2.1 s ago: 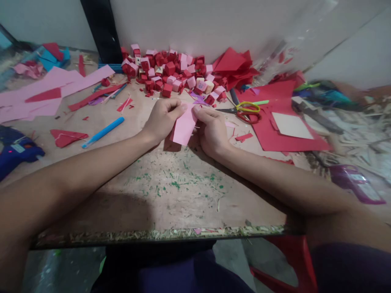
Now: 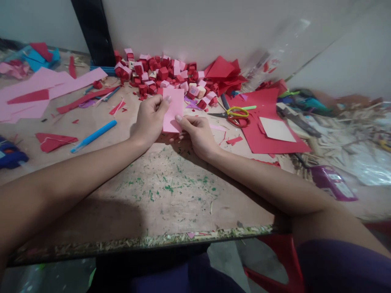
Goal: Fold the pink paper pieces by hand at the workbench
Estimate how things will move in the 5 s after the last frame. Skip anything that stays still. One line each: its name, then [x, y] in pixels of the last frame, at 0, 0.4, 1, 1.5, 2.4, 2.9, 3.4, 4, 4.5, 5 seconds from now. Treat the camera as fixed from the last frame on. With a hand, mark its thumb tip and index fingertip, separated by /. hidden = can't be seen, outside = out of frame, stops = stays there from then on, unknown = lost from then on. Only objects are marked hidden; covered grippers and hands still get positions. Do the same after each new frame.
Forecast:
folded pink paper: [173, 110] [173, 108] [177, 104] [175, 106] [165, 121] [156, 120] [160, 126] [148, 124] [145, 122] [144, 121]
left hand: [171, 93]/[161, 113] [169, 93]/[159, 113] [177, 94]/[170, 107] [172, 119]/[174, 123] [169, 140]/[158, 130] [143, 122]/[143, 104] [149, 131]/[148, 129] [146, 124]/[140, 125] [147, 126]/[142, 121] [151, 126]/[146, 119]
right hand: [172, 111]/[177, 130] [173, 112]/[174, 132] [179, 112]/[174, 130] [175, 115]/[179, 136] [154, 148]/[146, 128] [159, 141]/[153, 136] [164, 130]/[163, 135] [161, 136]/[155, 134] [155, 148]/[144, 122] [160, 140]/[149, 121]

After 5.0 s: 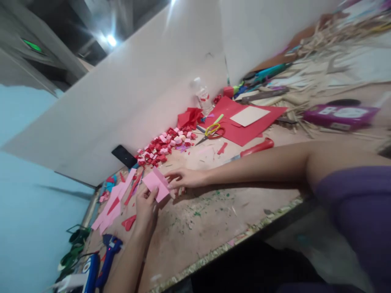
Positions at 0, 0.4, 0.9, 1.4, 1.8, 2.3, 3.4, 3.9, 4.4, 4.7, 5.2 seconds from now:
folded pink paper: [156, 185] [158, 183] [157, 182] [156, 183] [160, 184] [165, 189] [179, 173] [179, 177] [177, 182] [178, 181] [177, 185]
left hand: [161, 185]/[159, 181] [159, 182]/[160, 179] [156, 182]/[159, 180] [157, 186]/[160, 184] [161, 188]/[163, 186] [168, 197]/[169, 195] [177, 165]/[177, 167] [178, 170]/[178, 175] [174, 176]/[176, 177] [175, 178]/[177, 179] [176, 178]/[178, 183]
right hand: [165, 189]/[159, 182] [165, 186]/[159, 182] [165, 191]/[158, 183] [165, 196]/[158, 182] [165, 194]/[168, 192] [167, 195]/[175, 194] [173, 173]/[182, 175] [171, 180]/[187, 180] stops

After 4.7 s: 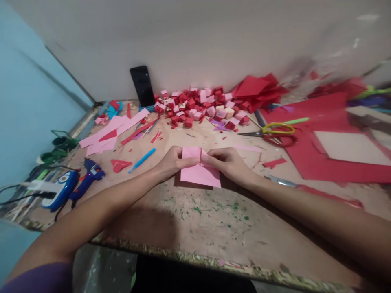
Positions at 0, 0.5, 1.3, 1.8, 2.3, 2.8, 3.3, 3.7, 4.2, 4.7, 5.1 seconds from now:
blue hot glue gun: [91, 174] [91, 174] [89, 172] [93, 170] [98, 168] stops
left hand: [202, 163]/[199, 162] [202, 163]/[196, 167] [81, 186]/[78, 193] [137, 158]/[130, 164] [194, 151]/[189, 161] [206, 150]/[203, 159] [210, 163]/[205, 161] [209, 163]/[205, 158] [207, 165]/[201, 165] [209, 166]/[198, 167] [204, 156]/[200, 153]
right hand: [198, 158]/[206, 169] [198, 159]/[208, 171] [198, 153]/[208, 166] [199, 153]/[209, 167] [201, 159]/[209, 169] [203, 157]/[210, 167] [203, 155]/[209, 166] [204, 153]/[210, 165] [205, 156]/[206, 159] stops

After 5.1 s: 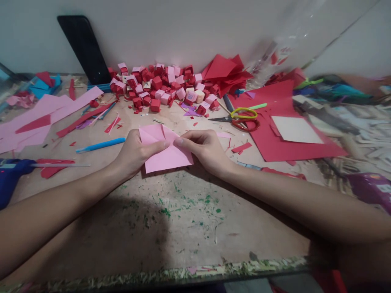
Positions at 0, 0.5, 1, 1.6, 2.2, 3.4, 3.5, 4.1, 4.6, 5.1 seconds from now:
folded pink paper: [166, 149] [164, 148] [170, 158] [170, 159] [169, 155] [163, 145] [162, 144] [151, 129] [153, 131] [161, 142]
left hand: [173, 142]/[169, 139] [172, 142]/[169, 139] [175, 153]/[166, 157] [176, 155]/[171, 158] [174, 151]/[170, 152] [169, 139]/[165, 137] [168, 138]/[164, 136] [155, 118]/[149, 119] [159, 123]/[152, 126] [170, 137]/[163, 141]
right hand: [173, 142]/[177, 148] [176, 140]/[180, 150] [173, 143]/[174, 148] [175, 141]/[177, 148] [175, 135]/[183, 150] [175, 138]/[178, 149] [175, 137]/[179, 149] [179, 136]/[169, 130] [174, 140]/[168, 135] [168, 147]/[171, 152]

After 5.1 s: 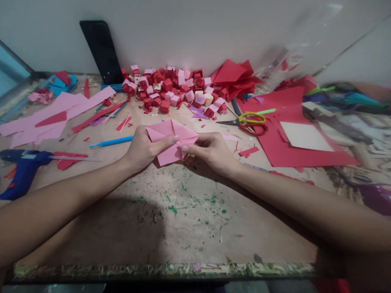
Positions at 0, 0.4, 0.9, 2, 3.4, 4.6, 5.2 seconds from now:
folded pink paper: [171, 142] [172, 143] [171, 142] [171, 142] [167, 137] [180, 156] [177, 140]
left hand: [180, 137]/[173, 141] [184, 143]/[178, 139] [179, 142]/[175, 140] [179, 141]/[173, 142] [175, 134]/[169, 132] [181, 159]/[170, 161] [181, 144]/[175, 148]
right hand: [178, 147]/[180, 152] [179, 144]/[183, 151] [184, 139]/[189, 151] [188, 133]/[192, 150] [175, 150]/[178, 158] [184, 141]/[187, 146] [183, 140]/[192, 148]

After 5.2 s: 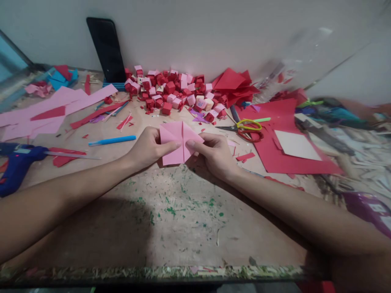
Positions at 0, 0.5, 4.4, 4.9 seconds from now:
folded pink paper: [179, 142] [187, 134] [189, 138] [188, 138]
left hand: [183, 146]/[176, 150] [168, 137]/[165, 122] unknown
right hand: [185, 142]/[193, 150] [190, 136]/[199, 145] [192, 134]/[196, 139] [194, 135]/[195, 136]

